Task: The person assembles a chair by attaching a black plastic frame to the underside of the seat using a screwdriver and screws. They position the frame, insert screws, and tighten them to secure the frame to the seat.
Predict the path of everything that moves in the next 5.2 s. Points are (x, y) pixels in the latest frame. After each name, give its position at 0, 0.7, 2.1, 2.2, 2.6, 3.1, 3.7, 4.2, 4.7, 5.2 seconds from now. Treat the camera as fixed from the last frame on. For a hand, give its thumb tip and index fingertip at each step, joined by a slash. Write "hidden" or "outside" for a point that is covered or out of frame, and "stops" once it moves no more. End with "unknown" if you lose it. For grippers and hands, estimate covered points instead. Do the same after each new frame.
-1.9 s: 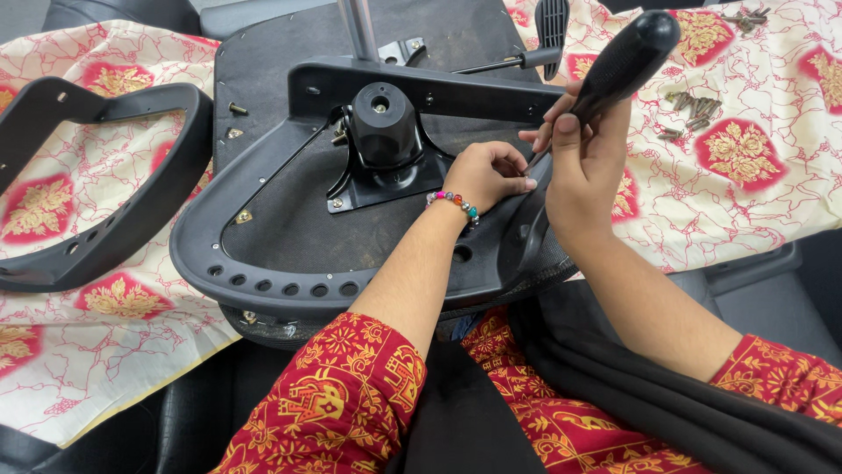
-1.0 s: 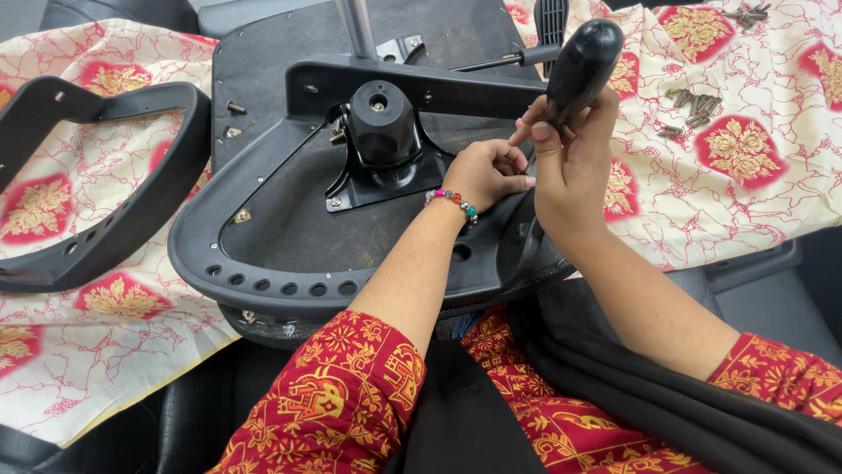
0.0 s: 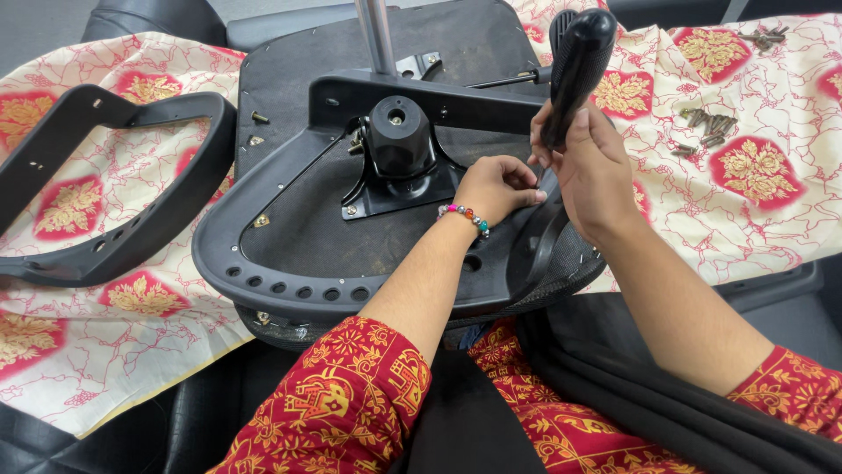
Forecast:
black-handled screwdriver: (566, 105) (546, 99) (678, 132) (680, 131) (665, 134) (625, 115) (620, 118) (634, 110) (646, 108) (621, 102)
black plastic armrest frame: (401, 198) (405, 196) (402, 197) (400, 198) (403, 189) (403, 189) (403, 189) (412, 184) (435, 182) (438, 179)
left hand: (544, 199)/(533, 186) (546, 203)/(532, 193) (548, 191)/(539, 174) (544, 183)/(535, 179) (497, 151)/(482, 159) (401, 100)/(398, 96) (421, 158)/(413, 167) (483, 250)/(459, 239) (519, 228)/(486, 220) (530, 205)/(498, 206)
right hand: (586, 110)/(544, 121) (558, 112)/(528, 122) (631, 130)/(644, 117) (633, 130)/(649, 117) (631, 127)/(640, 117) (595, 111)/(601, 105) (605, 111)/(608, 105) (616, 104)/(620, 97) (642, 95)/(634, 99) (622, 93)/(628, 88)

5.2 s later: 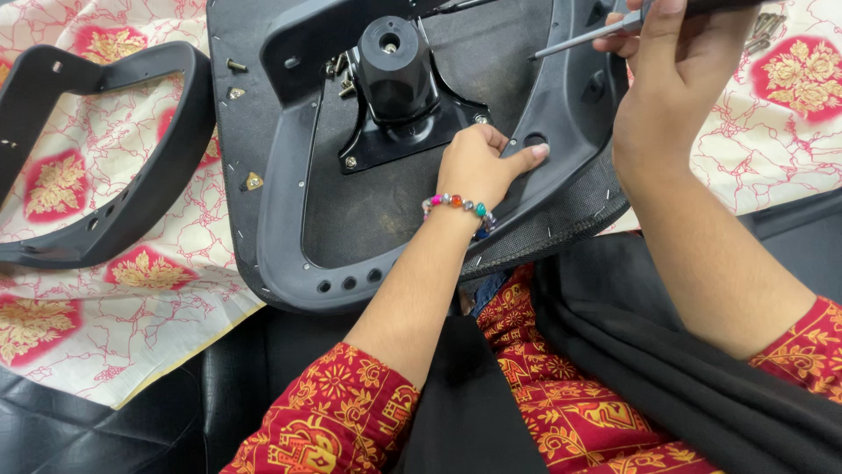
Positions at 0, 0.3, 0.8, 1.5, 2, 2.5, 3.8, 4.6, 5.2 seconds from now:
black-handled screwdriver: (664, 12) (642, 32) (606, 50) (562, 36) (569, 18) (552, 18) (553, 3) (529, 22) (515, 59)
black plastic armrest frame: (434, 132) (434, 136) (437, 138) (439, 134) (439, 136) (451, 127) (452, 117) (450, 124) (451, 126)
left hand: (545, 156)/(507, 158) (532, 130)/(522, 148) (513, 138)/(524, 147) (515, 147)/(526, 153) (518, 152)/(527, 155) (522, 148)/(532, 152) (521, 145)/(524, 147) (539, 157)/(528, 162) (541, 161)/(527, 170)
right hand: outside (645, 21)/(650, 21) (594, 44)/(596, 37) (541, 64)/(558, 37) (590, 59)/(541, 66) (573, 46)/(529, 48) (583, 1)/(527, 75) (565, 34)/(507, 73) (547, 63)/(503, 90)

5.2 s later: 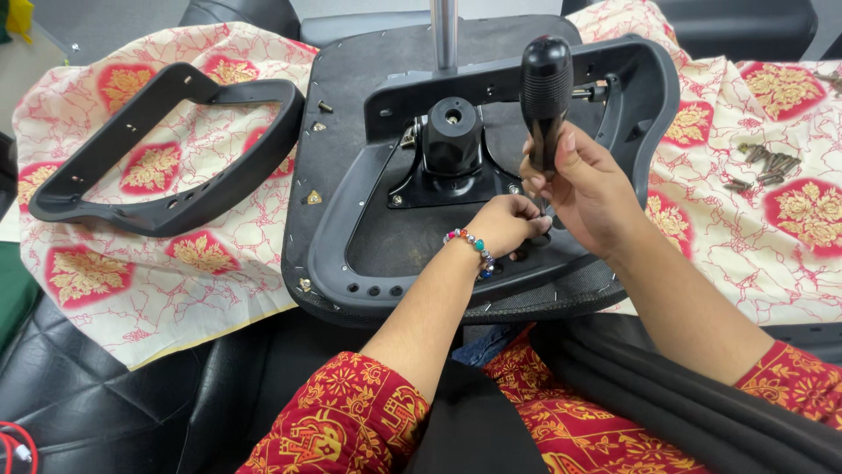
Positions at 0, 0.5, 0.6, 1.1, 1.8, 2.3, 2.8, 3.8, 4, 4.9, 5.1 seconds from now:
black-handled screwdriver: (545, 125) (542, 108) (550, 98) (554, 104) (560, 112) (577, 99) (563, 100) (642, 89) (667, 80) (691, 69) (689, 64)
left hand: (553, 221)/(539, 229) (552, 223)/(537, 229) (551, 222)/(538, 227) (550, 221)/(536, 226) (549, 223)/(536, 222) (548, 223)/(535, 211) (554, 221)/(538, 220) (547, 214)/(536, 205) (547, 216)/(539, 203) (541, 217)/(559, 204) (541, 219)/(554, 205)
right hand: (566, 130)/(532, 145) (548, 130)/(538, 127) (561, 119)/(541, 127) (568, 123)/(540, 133) (581, 115)/(535, 147) (590, 104)/(540, 139) (580, 105)/(540, 128) (615, 93)/(596, 121) (632, 81)/(621, 108) (675, 58)/(644, 94) (675, 52)/(643, 87)

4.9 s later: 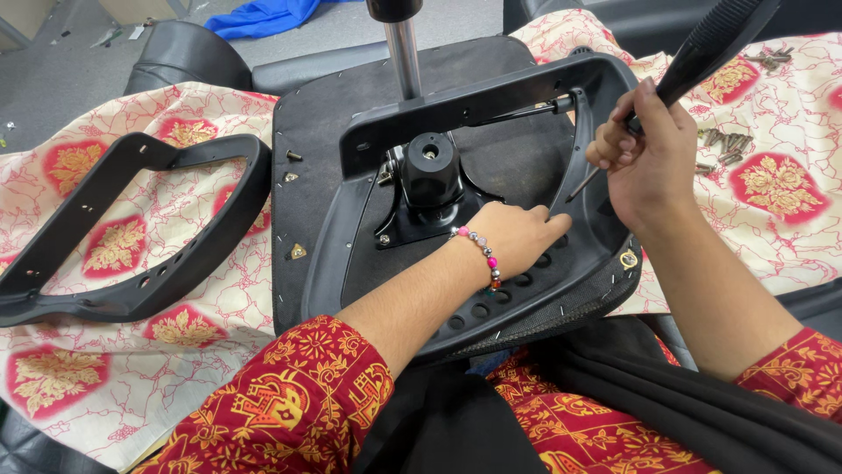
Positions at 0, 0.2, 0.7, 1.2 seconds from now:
black-handled screwdriver: (668, 90) (667, 85) (681, 104) (677, 118)
left hand: (537, 241)/(553, 225) (538, 243)/(549, 227) (544, 240)/(537, 226) (544, 234)/(532, 227)
right hand: (652, 80)/(625, 116) (651, 76)/(624, 109) (658, 97)/(618, 128) (655, 110)/(608, 132)

